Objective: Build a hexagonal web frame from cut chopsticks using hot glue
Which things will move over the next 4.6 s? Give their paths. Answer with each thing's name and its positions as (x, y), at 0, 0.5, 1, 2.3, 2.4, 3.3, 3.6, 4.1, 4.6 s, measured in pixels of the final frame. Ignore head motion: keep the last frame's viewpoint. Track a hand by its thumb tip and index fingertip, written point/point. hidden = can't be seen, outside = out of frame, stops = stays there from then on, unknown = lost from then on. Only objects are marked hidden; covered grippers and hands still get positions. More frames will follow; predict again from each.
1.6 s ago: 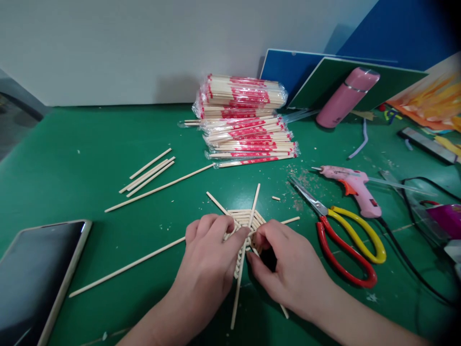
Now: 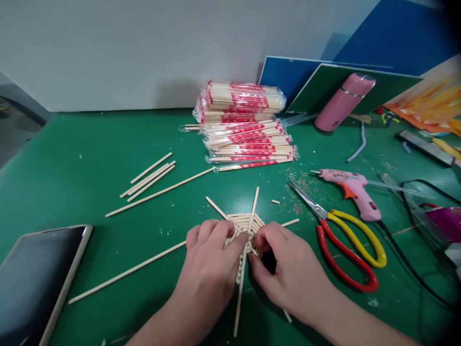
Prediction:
left hand: (240, 248)/(251, 241) (242, 253)/(253, 240) (241, 256)/(257, 245) (253, 267)/(252, 262) (252, 270)/(252, 260) (275, 318)/(276, 286) (273, 316)/(275, 286) (252, 285)/(251, 262) (248, 282)/(251, 260)
right hand: (258, 256)/(259, 254) (259, 258)/(260, 254) (265, 261)/(262, 262) (262, 263)/(259, 267) (266, 264)/(257, 265) (260, 254)/(257, 250) (261, 254)/(258, 250) (281, 250)/(270, 255) (264, 255)/(254, 257)

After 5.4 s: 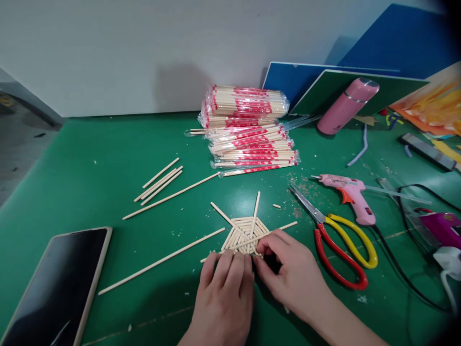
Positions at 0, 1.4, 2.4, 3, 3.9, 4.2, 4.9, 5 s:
left hand: (251, 276)/(253, 258) (251, 276)/(253, 259) (250, 278)/(254, 259) (244, 276)/(252, 260) (250, 273)/(251, 267) (250, 273)/(252, 265) (252, 274)/(255, 263) (252, 273)/(255, 263)

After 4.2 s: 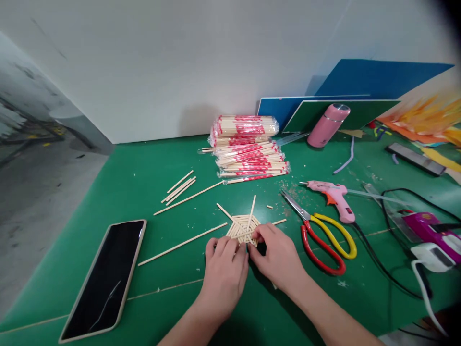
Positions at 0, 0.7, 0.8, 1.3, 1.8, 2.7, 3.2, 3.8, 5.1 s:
left hand: (244, 253)/(247, 250) (247, 255)/(250, 249) (246, 254)/(250, 248) (246, 255)/(249, 249) (245, 255)/(249, 249) (244, 253)/(248, 246) (242, 250)/(250, 240) (243, 251)/(243, 260) (210, 235)/(206, 245)
right hand: (255, 245)/(254, 242) (254, 244)/(254, 242) (254, 244)/(254, 243) (254, 244)/(254, 243) (257, 242)/(255, 248) (264, 238)/(261, 238) (268, 236)/(266, 233) (258, 241)/(257, 238) (288, 233)/(283, 225)

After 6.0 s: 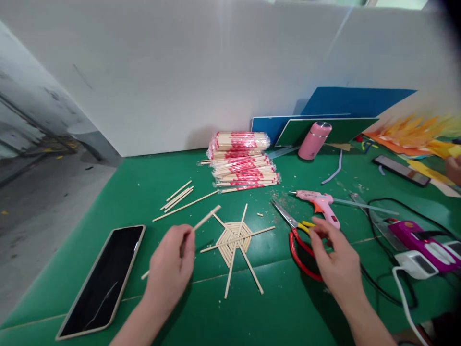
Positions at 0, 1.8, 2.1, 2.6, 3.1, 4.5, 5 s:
long wooden chopstick: (181, 241) (222, 272) (220, 268) (209, 259) (195, 260) (220, 273) (221, 273)
left hand: (194, 237)/(195, 236) (230, 273)/(239, 267) (231, 263)/(236, 259) (231, 252)/(233, 249) (224, 255)/(224, 249) (235, 275)/(243, 272) (235, 276)/(242, 273)
right hand: (311, 234)/(311, 220) (339, 302)/(336, 294) (302, 250)/(298, 240) (309, 235)/(309, 229) (315, 236)/(316, 230) (242, 251)/(236, 252) (244, 252)/(239, 252)

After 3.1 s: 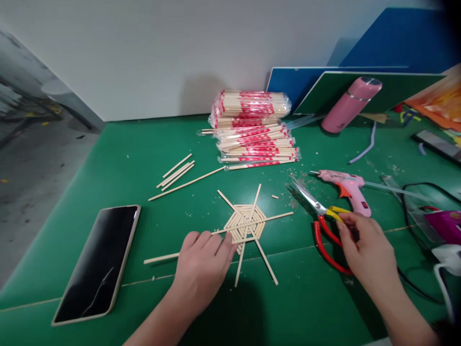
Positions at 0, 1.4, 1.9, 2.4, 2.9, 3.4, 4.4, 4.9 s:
long wooden chopstick: (200, 250) (230, 263) (231, 263) (230, 263) (227, 264) (232, 274) (229, 258) (228, 257)
left hand: (234, 244)/(233, 236) (247, 266)/(255, 261) (247, 266)/(254, 261) (248, 267)/(254, 259) (247, 265)/(250, 260) (246, 265)/(247, 264) (246, 250)/(252, 242) (244, 249)/(251, 241)
right hand: (342, 225)/(340, 218) (254, 238)/(247, 239) (257, 240)/(250, 240) (270, 234)/(261, 221) (259, 240)/(251, 240) (253, 238)/(251, 243) (260, 243)/(258, 240) (258, 236)/(257, 240)

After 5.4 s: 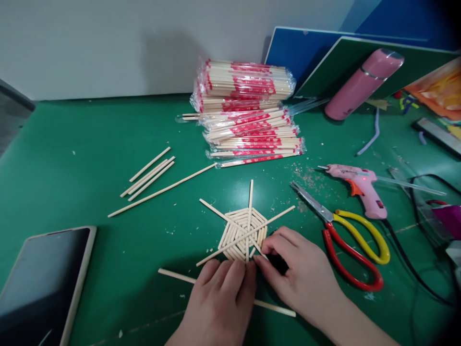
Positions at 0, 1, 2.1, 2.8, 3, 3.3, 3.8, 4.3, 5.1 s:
long wooden chopstick: (227, 292) (227, 293) (228, 296) (228, 296) (228, 299) (224, 285) (244, 300) outside (174, 286)
short cut chopstick piece: (252, 253) hidden hidden hidden hidden hidden hidden (259, 284) (259, 284)
left hand: (247, 284)/(256, 269) (248, 286)/(253, 280) (245, 279)/(254, 278) (249, 284)/(254, 272) (250, 293)/(256, 275) (254, 273)/(251, 265) (266, 291)/(264, 297) (222, 320)/(223, 286) (230, 265)/(232, 246)
right hand: (263, 256)/(265, 259) (259, 254)/(255, 259) (258, 258)/(250, 255) (277, 254)/(269, 242) (295, 259)/(287, 246) (323, 260)/(307, 239) (335, 266)/(317, 249) (338, 257)/(335, 231) (350, 233)/(348, 221)

